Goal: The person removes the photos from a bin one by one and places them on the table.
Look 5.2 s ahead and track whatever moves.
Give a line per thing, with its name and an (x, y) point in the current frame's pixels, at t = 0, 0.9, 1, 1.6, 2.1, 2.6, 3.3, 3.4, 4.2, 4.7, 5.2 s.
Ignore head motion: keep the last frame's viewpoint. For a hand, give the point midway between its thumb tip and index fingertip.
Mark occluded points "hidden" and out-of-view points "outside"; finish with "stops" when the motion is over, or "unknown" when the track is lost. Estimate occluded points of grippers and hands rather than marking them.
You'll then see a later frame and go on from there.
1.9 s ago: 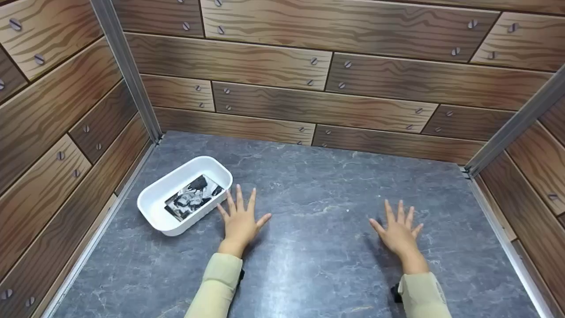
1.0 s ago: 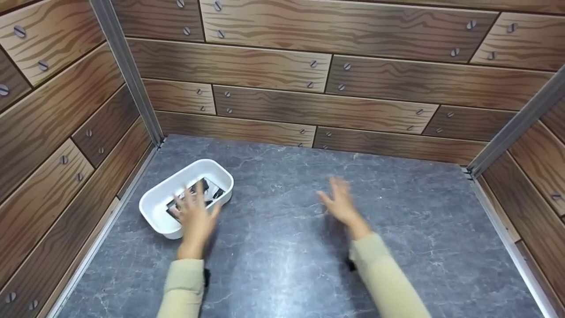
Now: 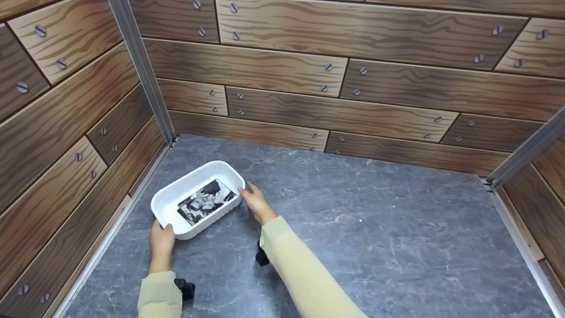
white plastic bin: (198, 200) (267, 205) (278, 207) (302, 218) stops
black-and-white photo of a couple: (206, 201) (206, 201) (206, 201) (206, 201) (304, 224) (289, 224) (288, 223) (288, 223) (293, 226) (293, 223) (353, 169)
left hand: (176, 223) (238, 212) (251, 211) (269, 218) stops
right hand: (253, 189) (313, 210) (326, 216) (355, 223) (330, 214) (319, 220) (319, 215) (316, 215) (319, 220) (320, 218) (375, 186)

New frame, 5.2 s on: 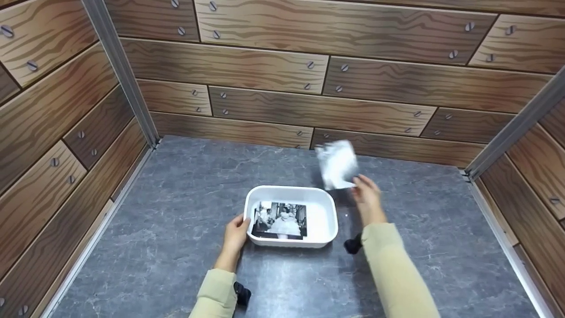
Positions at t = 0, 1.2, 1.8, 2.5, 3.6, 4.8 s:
black-and-white photo of a couple: (337, 165) (351, 190) stops
black-and-white photo of a white gown scene: (282, 218) (282, 218) (282, 218) (280, 220) (380, 176) (387, 195)
right hand: (359, 180) (363, 185) (303, 214) (303, 219) (397, 188) (409, 209)

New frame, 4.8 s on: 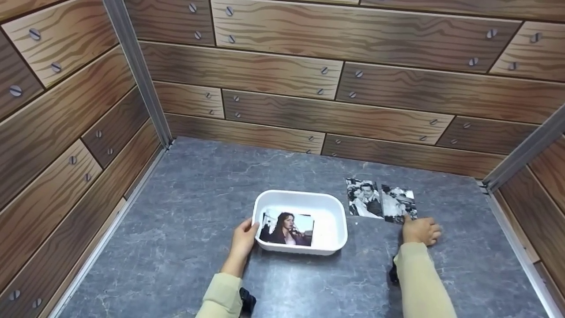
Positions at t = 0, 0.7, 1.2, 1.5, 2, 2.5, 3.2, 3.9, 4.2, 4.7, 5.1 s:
color photo of a woman on a bright background: (287, 228) (287, 228) (287, 228) (286, 228) (286, 227) (286, 225) (393, 178) (440, 218) stops
right hand: (422, 220) (330, 193) (310, 221) (309, 228) (308, 227) (311, 220) (409, 194) (457, 231) (457, 233) (452, 222) (388, 183)

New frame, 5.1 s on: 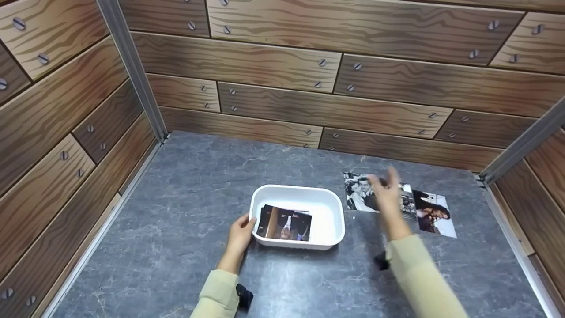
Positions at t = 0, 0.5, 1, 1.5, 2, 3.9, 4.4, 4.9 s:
dark color photo of a man in a suit: (288, 224) (288, 224) (288, 224) (288, 224) (288, 221) (437, 210) (456, 229) (475, 248)
right hand: (386, 177) (312, 209) (309, 221) (307, 221) (309, 216) (455, 223) unknown

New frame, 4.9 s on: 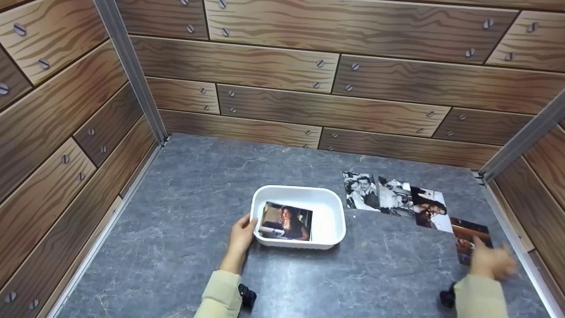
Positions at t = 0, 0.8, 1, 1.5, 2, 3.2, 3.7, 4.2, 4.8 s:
color photo of a woman in a dark top: (286, 221) (286, 221) (286, 221) (284, 221) (289, 215) (363, 236) stops

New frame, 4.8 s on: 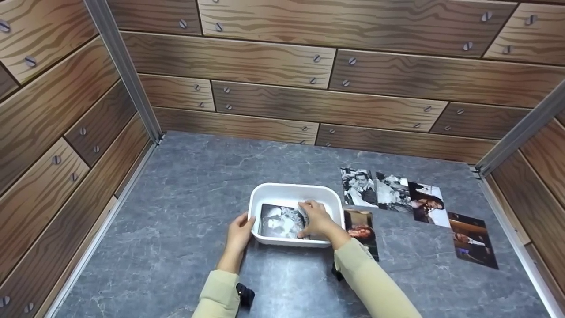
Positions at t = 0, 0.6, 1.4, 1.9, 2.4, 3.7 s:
black-and-white portrait photo of a woman: (284, 222) (285, 221) (348, 188) (411, 241) (404, 243) (404, 243)
right hand: (306, 222) (305, 224) (372, 202) (426, 251) (425, 244) (305, 220)

